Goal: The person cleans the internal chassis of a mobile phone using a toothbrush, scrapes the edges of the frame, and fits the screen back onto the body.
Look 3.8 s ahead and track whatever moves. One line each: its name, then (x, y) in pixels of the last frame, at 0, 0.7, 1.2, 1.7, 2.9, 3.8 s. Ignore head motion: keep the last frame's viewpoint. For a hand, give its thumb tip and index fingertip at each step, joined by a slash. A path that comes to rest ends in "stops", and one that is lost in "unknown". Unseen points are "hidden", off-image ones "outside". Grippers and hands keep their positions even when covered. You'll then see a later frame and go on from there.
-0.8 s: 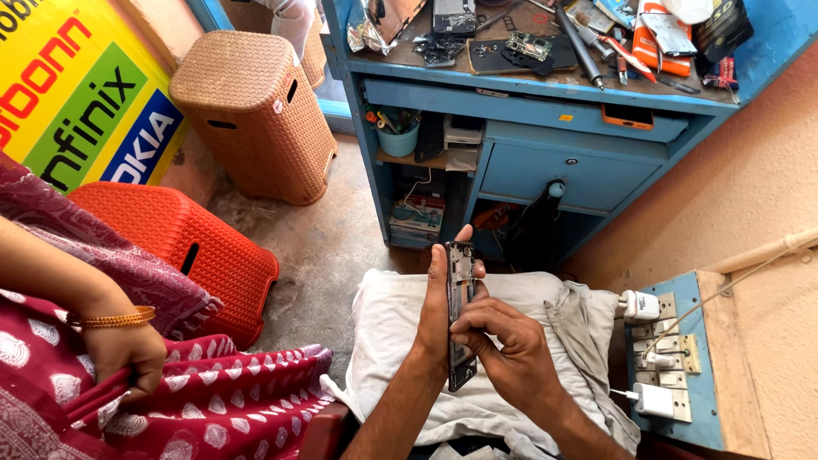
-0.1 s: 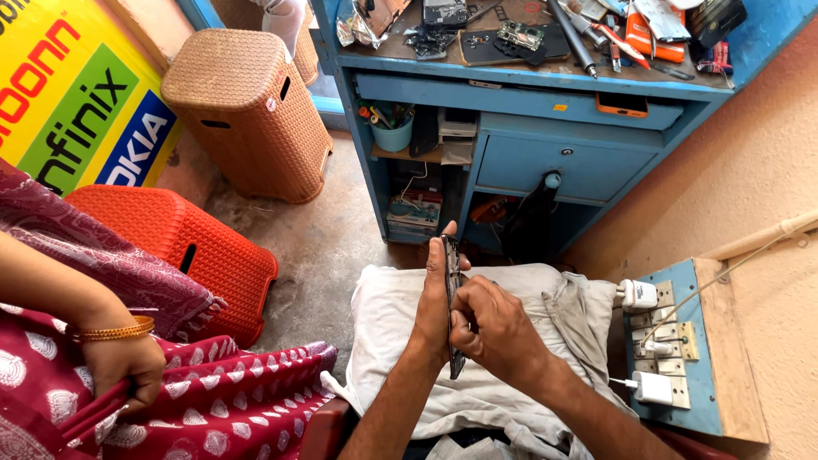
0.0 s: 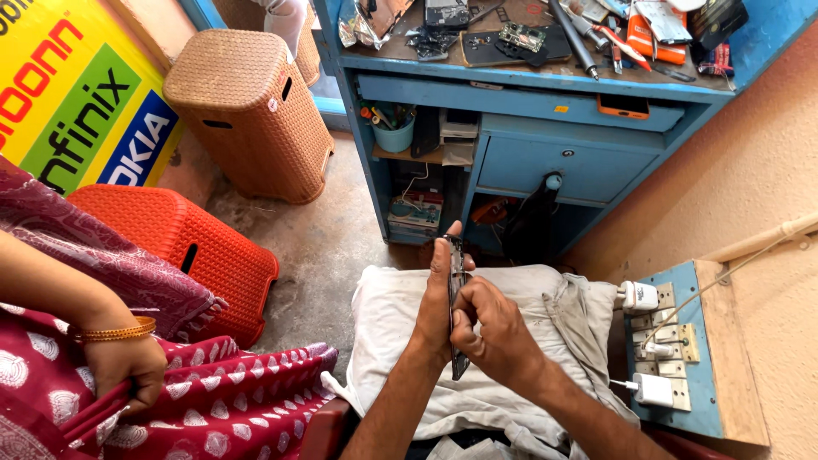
opened mobile phone chassis: (456, 307) (450, 309) (439, 292) (437, 302) (458, 337) (457, 354)
left hand: (436, 245)/(458, 227) (429, 244)/(448, 227) (415, 232)/(438, 217) (394, 238)/(448, 208) (421, 269)/(492, 291) (434, 281)/(491, 315)
right hand: (456, 316)/(465, 313) (451, 320)/(449, 304) (463, 340)/(469, 345) (506, 363)/(510, 355) (456, 289)/(453, 255) (463, 312)/(461, 271)

